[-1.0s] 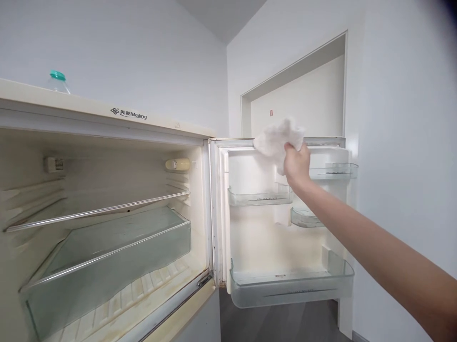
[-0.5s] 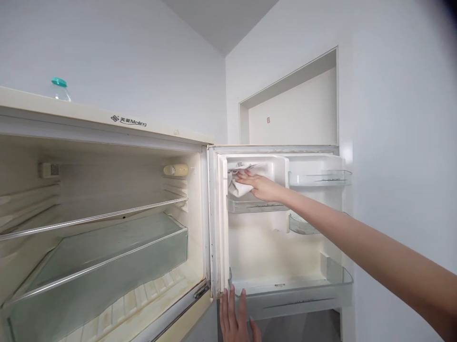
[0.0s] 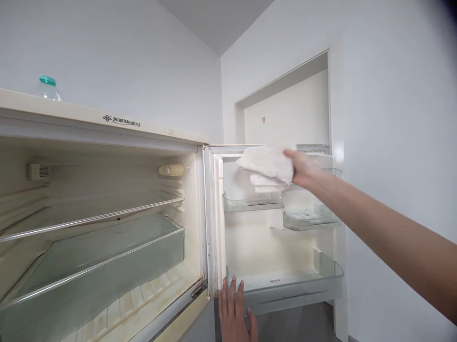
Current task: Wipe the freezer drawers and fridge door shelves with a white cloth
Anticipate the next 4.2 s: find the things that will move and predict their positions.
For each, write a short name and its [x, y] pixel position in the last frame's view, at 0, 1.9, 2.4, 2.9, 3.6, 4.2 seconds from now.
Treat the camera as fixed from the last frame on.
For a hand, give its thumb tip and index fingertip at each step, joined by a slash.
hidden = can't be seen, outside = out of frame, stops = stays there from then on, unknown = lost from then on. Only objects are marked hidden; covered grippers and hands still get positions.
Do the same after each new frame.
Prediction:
white cloth: [267, 168] [234, 185] [315, 131] [244, 169] [251, 187] [229, 194]
right hand: [282, 149]/[268, 152] [233, 172]/[230, 178] [316, 135]/[313, 123] [228, 176]/[227, 157] [253, 183]/[256, 186] [227, 192]/[242, 200]

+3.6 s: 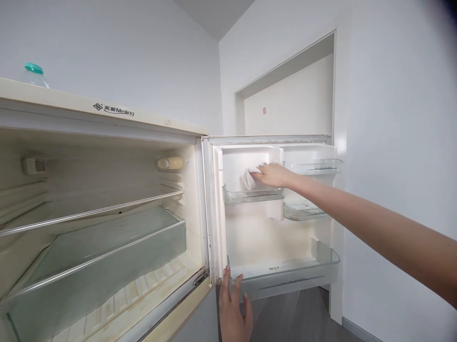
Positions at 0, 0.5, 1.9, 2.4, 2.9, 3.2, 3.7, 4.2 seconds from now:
white cloth: [251, 179] [229, 186] [349, 189] [284, 194] [231, 203] [255, 236] [230, 214] hidden
right hand: [252, 175]/[255, 177] [227, 184]/[241, 191] [368, 188]/[361, 181] [266, 200]/[277, 182] [224, 222]/[216, 200] [261, 227]/[251, 224] [232, 207]/[235, 200] unknown

